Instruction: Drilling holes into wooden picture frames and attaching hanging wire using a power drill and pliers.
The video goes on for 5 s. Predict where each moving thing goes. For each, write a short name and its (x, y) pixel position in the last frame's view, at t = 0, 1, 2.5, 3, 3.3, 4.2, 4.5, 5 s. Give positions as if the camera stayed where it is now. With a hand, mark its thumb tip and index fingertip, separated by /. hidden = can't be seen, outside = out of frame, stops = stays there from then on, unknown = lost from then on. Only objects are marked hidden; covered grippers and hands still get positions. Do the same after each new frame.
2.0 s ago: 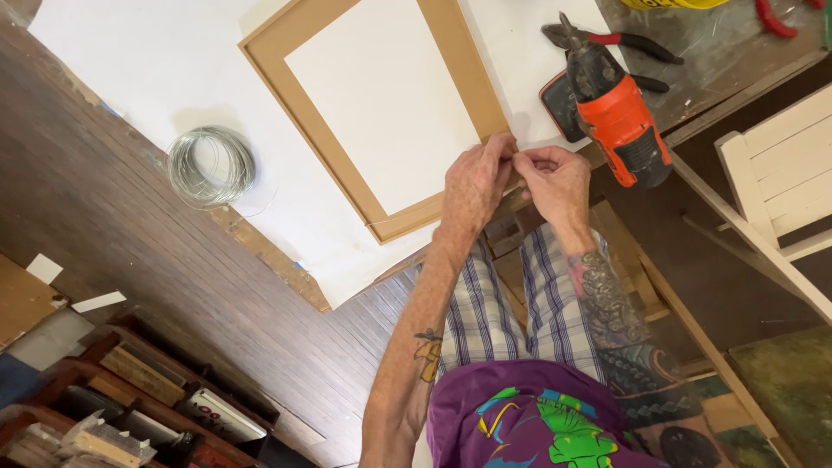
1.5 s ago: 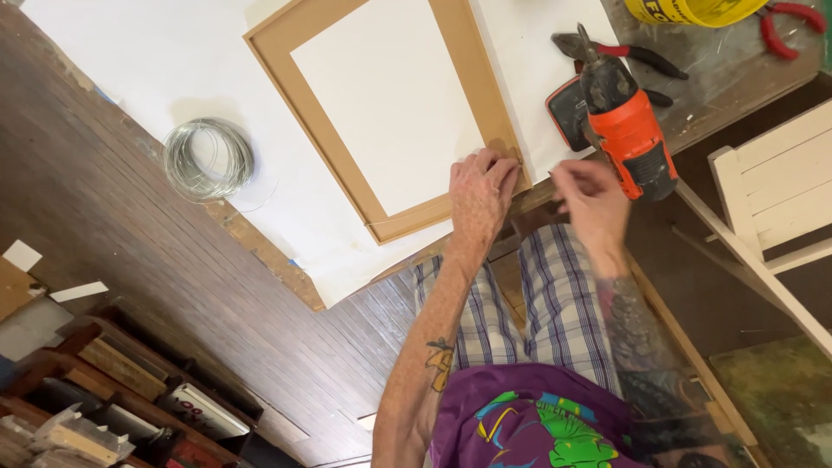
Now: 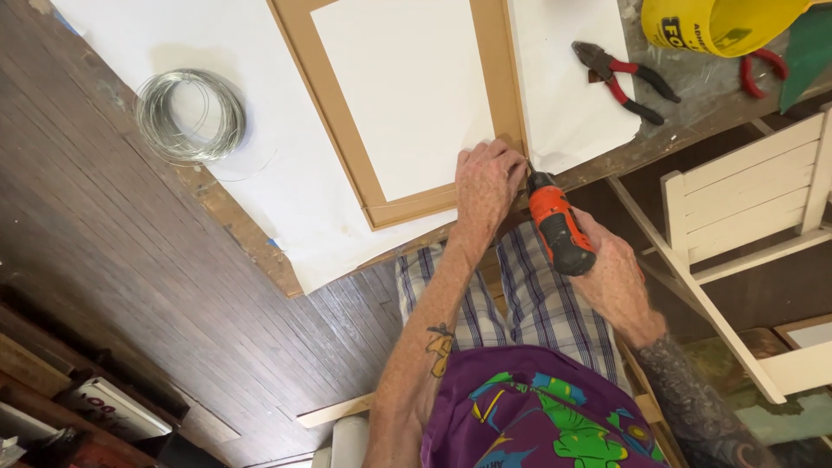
orange and black cordless drill: (556, 224) (569, 207) (562, 203) (564, 204) (564, 203) (570, 199) (566, 199) (560, 199)
wooden frame with colorful abstract face print: (403, 85) (407, 81) (418, 83) (421, 86) (421, 86) (425, 84) (426, 84) (432, 87)
right hand: (560, 255)/(564, 211) (565, 246)/(576, 220) (557, 236)/(563, 217) (557, 235)/(562, 214) (559, 233)/(565, 205) (568, 230)/(578, 195) (567, 229)/(568, 201) (567, 226)/(566, 202)

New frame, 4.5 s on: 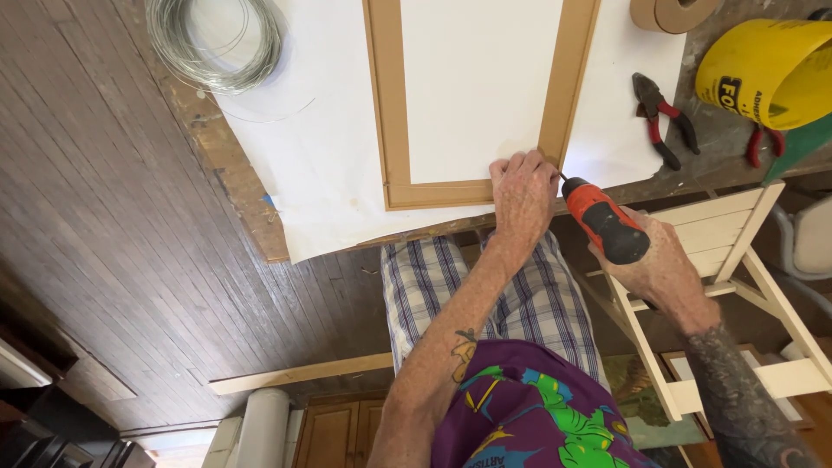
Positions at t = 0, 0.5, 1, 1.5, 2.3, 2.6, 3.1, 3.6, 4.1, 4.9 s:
orange and black cordless drill: (602, 220) (598, 219) (498, 265) (408, 248) (405, 248) (382, 255) (353, 267) (345, 265) (518, 333) outside
wooden frame with colorful abstract face print: (478, 68) (481, 72) (489, 85) (478, 96) (467, 99) (472, 85) (461, 88) (450, 90) (483, 89) (477, 70)
left hand: (553, 177)/(551, 179) (556, 180)/(548, 176) (429, 194)/(396, 196) (406, 186)/(386, 183) (397, 187)/(391, 187) (404, 186)/(395, 188) (405, 190)/(392, 189) (399, 192)/(387, 190) (422, 206)/(397, 178) (460, 202)/(460, 186)
right hand: (594, 248)/(597, 221) (599, 246)/(598, 222) (510, 285)/(513, 245) (444, 257)/(458, 234) (444, 260)/(465, 234) (438, 260)/(452, 233) (429, 261)/(427, 218) (429, 258)/(421, 215) (541, 311)/(555, 295) outside

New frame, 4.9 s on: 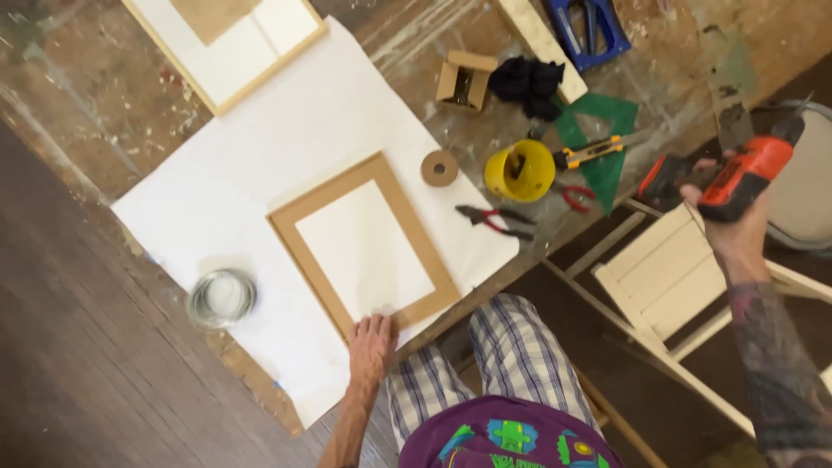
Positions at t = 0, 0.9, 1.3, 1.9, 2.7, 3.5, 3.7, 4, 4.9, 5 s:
orange and black cordless drill: (741, 175) (699, 62) (688, 46) stops
wooden frame with colorful abstract face print: (364, 250) (362, 237) (358, 235) stops
small dark green ink stamp: (534, 133) (534, 133) (534, 133) (515, 205) (439, 295) (399, 280) (400, 281) (392, 285) (435, 367) (439, 373)
small black stamp cap: hidden hidden hidden hidden (373, 383) (380, 392) (382, 390) (372, 386) (428, 369) (435, 372)
left hand: (393, 334)/(387, 322) (425, 295)/(414, 273) (428, 295)/(415, 275) (502, 266)/(468, 238) (383, 391)/(365, 376) (389, 400)/(374, 387) (391, 396)/(376, 383) (382, 390)/(368, 378) (441, 383)/(423, 359) (445, 384)/(430, 360)
right hand: (685, 188)/(721, 157) (682, 44)/(699, 27) (623, 126)/(626, 115) (531, 208)/(524, 184) (430, 303)/(420, 294) (397, 287)/(386, 285) (397, 289)/(389, 286) (391, 293)/(381, 286) (439, 377)/(431, 354) (446, 379)/(435, 359)

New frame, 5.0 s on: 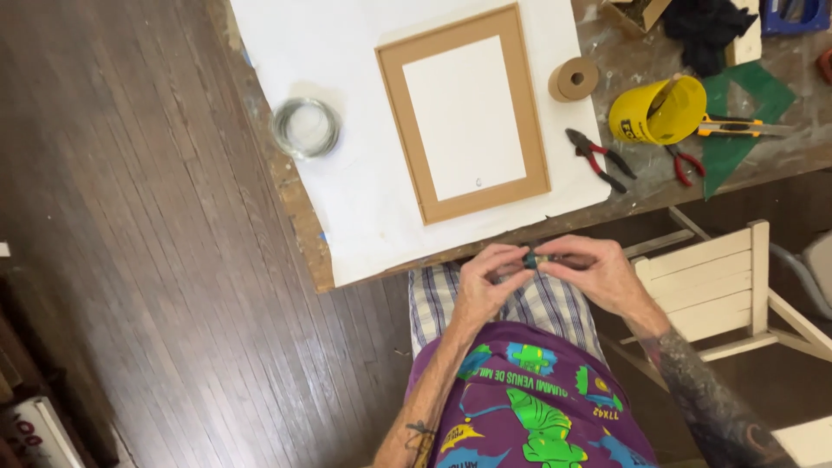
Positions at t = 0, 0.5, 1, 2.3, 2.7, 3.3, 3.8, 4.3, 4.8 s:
wooden frame with colorful abstract face print: (464, 114) (464, 114) (464, 114) (472, 126) (440, 29) outside outside outside outside
small dark green ink stamp: (534, 260) (562, 255) (632, 213) (660, 164) stops
small black stamp cap: (526, 260) (552, 256) hidden hidden hidden hidden hidden hidden hidden
left hand: (532, 274)/(526, 247) (567, 272)/(557, 241) (645, 252)/(607, 202) (432, 146)/(398, 144) (282, 89)/(296, 62) outside outside outside unknown
right hand: (539, 267)/(536, 246) (574, 266)/(561, 253) (634, 222)/(638, 200) (530, 117)/(547, 105) outside outside outside outside outside

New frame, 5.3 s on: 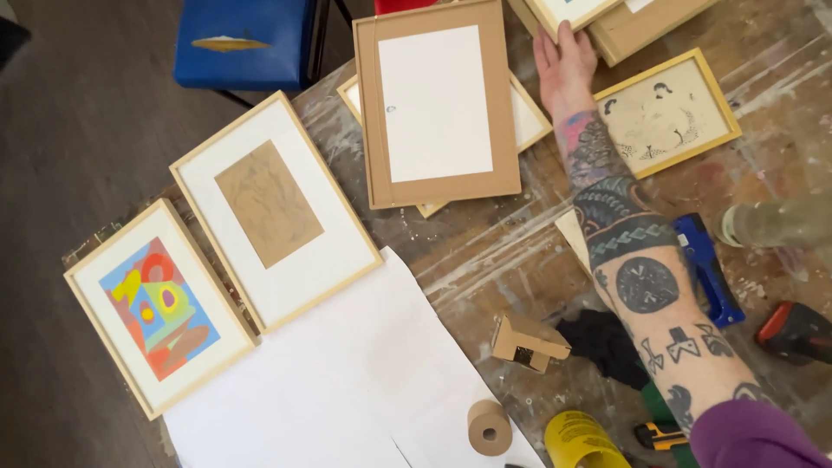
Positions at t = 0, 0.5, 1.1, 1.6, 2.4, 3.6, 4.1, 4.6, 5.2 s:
narrow wooden frame with starry blue print: (572, 10) outside outside outside outside outside stops
right hand: (566, 28)/(581, 37) (574, 105)/(570, 67) outside outside outside outside outside outside outside

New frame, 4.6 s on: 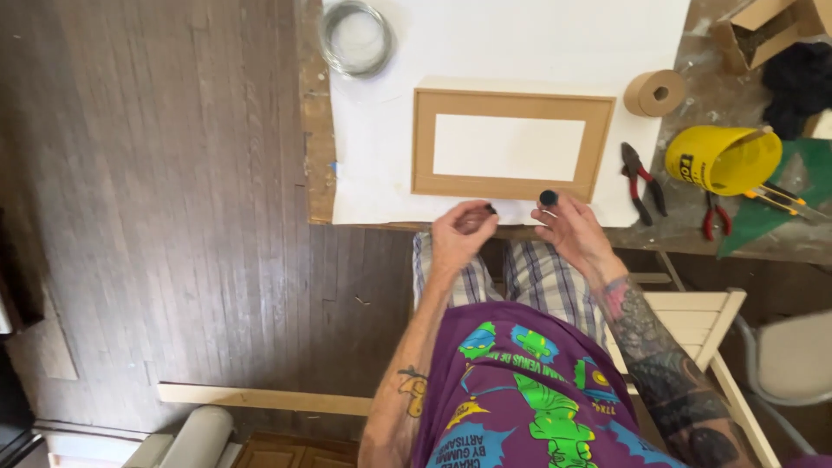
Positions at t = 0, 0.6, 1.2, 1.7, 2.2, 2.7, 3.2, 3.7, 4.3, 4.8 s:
small dark green ink stamp: (549, 199) (529, 176) (502, 171) (532, 200) (577, 214) outside outside outside outside outside
small black stamp cap: (490, 209) (470, 215) (467, 221) (485, 210) (559, 210) outside outside outside outside outside
left hand: (501, 222)/(488, 203) (479, 230)/(467, 209) (475, 233)/(464, 215) (490, 226)/(481, 205) (560, 228)/(558, 199) outside outside outside outside outside
right hand: (557, 199)/(544, 196) (522, 188)/(528, 176) (499, 179)/(502, 172) (533, 202)/(537, 195) (581, 214)/(578, 201) outside outside outside outside outside

